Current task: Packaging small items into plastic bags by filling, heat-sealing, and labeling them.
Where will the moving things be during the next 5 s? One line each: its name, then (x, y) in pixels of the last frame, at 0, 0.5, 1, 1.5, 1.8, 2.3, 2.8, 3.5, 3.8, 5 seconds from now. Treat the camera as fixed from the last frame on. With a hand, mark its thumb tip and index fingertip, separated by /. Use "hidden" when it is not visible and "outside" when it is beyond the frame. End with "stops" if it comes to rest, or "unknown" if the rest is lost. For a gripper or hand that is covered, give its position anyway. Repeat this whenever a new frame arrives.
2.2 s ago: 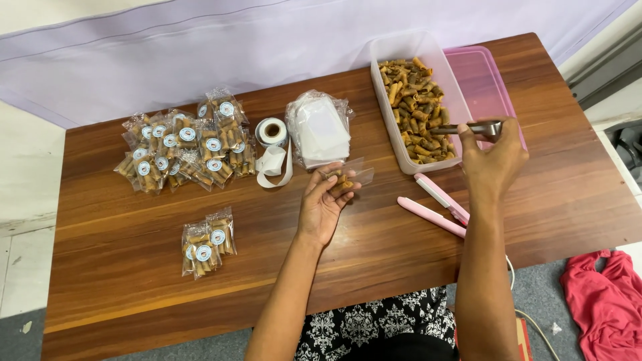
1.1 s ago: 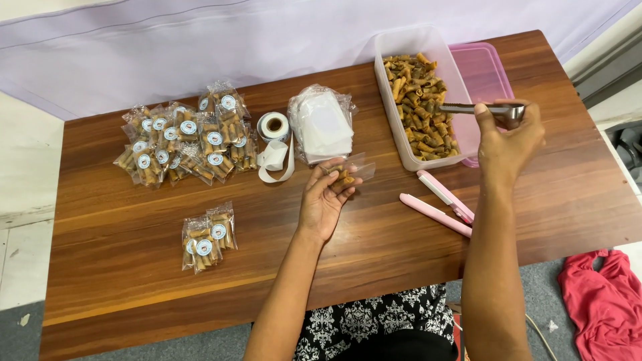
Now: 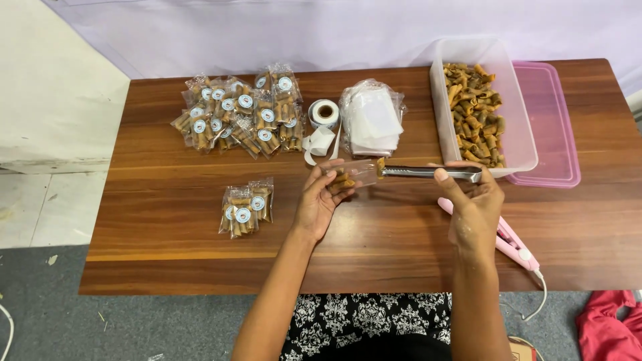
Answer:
metal tongs: (429, 172) (404, 171) (398, 171) (394, 171) (389, 170) (401, 166) (414, 179) (541, 130) (530, 98) (539, 123)
small clear bag of snack rolls: (352, 175) (349, 176) (346, 175) (339, 176) (337, 178) (338, 174) (337, 182) (394, 159) (404, 164) (391, 177)
fried snack roll: (380, 167) (357, 172) (349, 173) hidden hidden hidden hidden hidden hidden hidden
left hand: (332, 173)/(340, 160) (338, 176)/(343, 159) (339, 177)/(341, 160) (344, 179)/(336, 168) (338, 177)/(336, 165) (344, 184)/(337, 163) (349, 191)/(340, 171) (399, 164)/(389, 153) (409, 167)/(398, 157) (379, 162)/(389, 164)
right hand: (438, 167)/(453, 161) (405, 167)/(421, 158) (401, 166)/(419, 159) (399, 168)/(414, 160) (392, 168)/(408, 160) (407, 166)/(425, 156) (416, 180)/(433, 170) (531, 131)/(563, 128) (516, 107)/(540, 97) (551, 120)/(565, 125)

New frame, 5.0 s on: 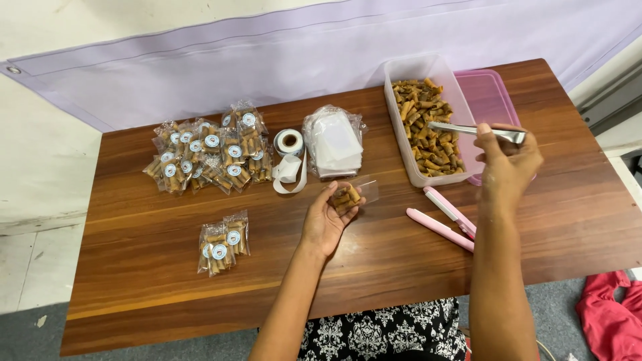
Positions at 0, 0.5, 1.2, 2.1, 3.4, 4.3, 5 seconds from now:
metal tongs: (475, 130) (398, 179) (362, 188) (357, 191) (465, 168) (453, 167) (453, 167)
small clear bag of snack rolls: (351, 197) (317, 202) (317, 204) (306, 204) (311, 208) (321, 208) (319, 215)
fried snack roll: (426, 129) (349, 182) (321, 203) hidden hidden hidden hidden
left hand: (337, 185)/(348, 185) (296, 192)/(312, 188) (306, 196)/(308, 187) (312, 208)/(300, 185) (318, 207)/(309, 196) (326, 204)/(315, 192) (321, 200)/(318, 189)
right hand: (485, 126)/(499, 129) (407, 174)/(416, 174) (363, 182)/(378, 175) (357, 186)/(372, 177) (457, 168)/(486, 168) (365, 201)/(375, 184) (331, 203)/(332, 194)

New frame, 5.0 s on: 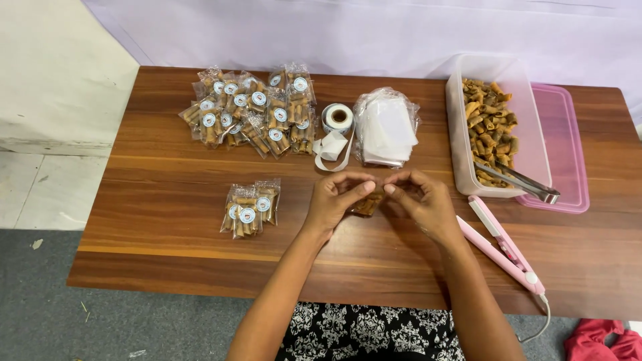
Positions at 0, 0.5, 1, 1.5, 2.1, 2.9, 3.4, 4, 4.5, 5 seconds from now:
small clear bag of snack rolls: (368, 200) (368, 200) (370, 209) (371, 205) (372, 208) (370, 210) (370, 215) stops
left hand: (376, 185)/(372, 173) (370, 181)/(366, 175) (376, 187)/(371, 181) (370, 183)/(368, 177) (374, 192)/(371, 186) (372, 191)/(369, 182) (374, 189)/(371, 184) (373, 194)/(369, 192) (371, 192)/(370, 190) (378, 199)/(376, 193)

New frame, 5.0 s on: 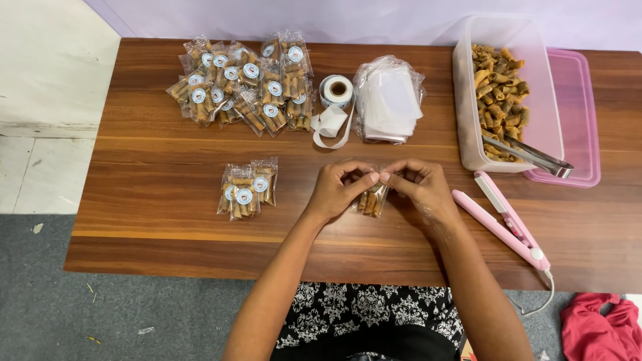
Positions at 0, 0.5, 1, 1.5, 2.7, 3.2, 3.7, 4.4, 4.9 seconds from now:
small clear bag of snack rolls: (371, 196) (373, 191) (372, 184) (371, 194) (374, 184) (390, 190) (407, 207) (386, 199) (377, 202)
pink heat sealer: (503, 221) (503, 221) (503, 221) (503, 221) (503, 221) (503, 221) (506, 212) (438, 215) (427, 210)
left hand: (379, 176)/(377, 170) (377, 176)/(374, 171) (376, 168)/(374, 164) (375, 167)/(372, 166) (372, 166)/(374, 162) (388, 176)/(391, 174) (406, 198)/(410, 192) (381, 190)/(384, 180) (382, 191)/(380, 187)
right hand: (377, 177)/(382, 169) (376, 174)/(382, 165) (378, 171)/(384, 163) (379, 177)/(383, 169) (401, 160)/(399, 154) (506, 203)/(538, 180) (503, 229)/(525, 212) (445, 240)/(450, 208) (435, 235)/(439, 205)

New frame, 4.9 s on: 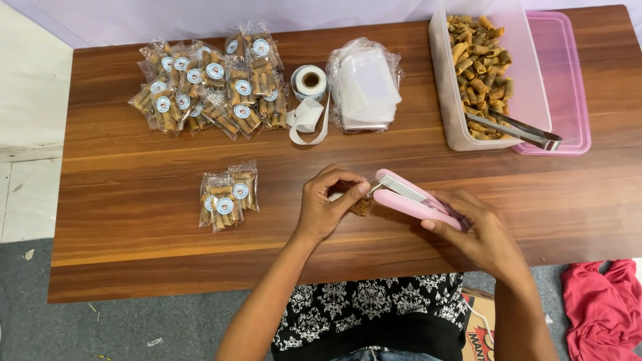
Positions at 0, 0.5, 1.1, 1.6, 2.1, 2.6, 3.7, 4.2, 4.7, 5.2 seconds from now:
pink heat sealer: (416, 201) (441, 175) (410, 169) (410, 166) (411, 167) (406, 193) (401, 195) (400, 194) (427, 184) (430, 185)
left hand: (366, 188)/(364, 183) (373, 187)/(368, 181) (367, 182)/(363, 180) (357, 173)/(358, 175) (357, 177)/(356, 175) (354, 176)/(353, 173) (358, 179)/(357, 176) (359, 178)/(358, 176) (349, 173)/(348, 169) (341, 172)/(342, 170)
right hand: (427, 227)/(428, 194) (406, 207)/(415, 191) (386, 190)/(396, 187) (377, 183)/(389, 174) (377, 182)/(387, 175) (411, 210)/(419, 194) (411, 203)/(410, 200) (410, 202)/(409, 201) (425, 208)/(416, 195) (422, 203)/(418, 194)

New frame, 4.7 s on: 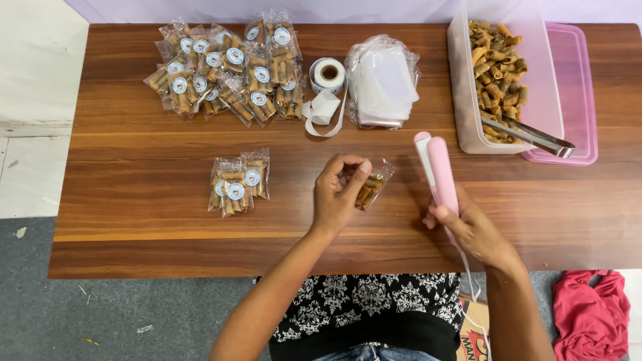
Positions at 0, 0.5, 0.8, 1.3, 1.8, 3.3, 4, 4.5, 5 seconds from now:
small clear bag of snack rolls: (372, 187) (369, 186) (365, 174) (365, 204) (392, 212) (381, 177) (373, 169) stops
pink heat sealer: (439, 183) (444, 183) (421, 164) (405, 162) (429, 174) (433, 148) (424, 171) (409, 168) (408, 170)
left hand: (366, 165)/(365, 162) (358, 164)/(358, 163) (364, 164)/(361, 161) (354, 171)/(373, 145) (365, 210)/(354, 214) (392, 162)/(384, 145) (377, 157)/(366, 147) stops
right hand: (437, 206)/(427, 193) (436, 200)/(430, 192) (385, 192)/(405, 163) (361, 187)/(388, 160) (400, 201)/(416, 182) (390, 162)/(409, 146) (420, 190)/(429, 173) (402, 186)/(413, 170) (400, 190)/(412, 178)

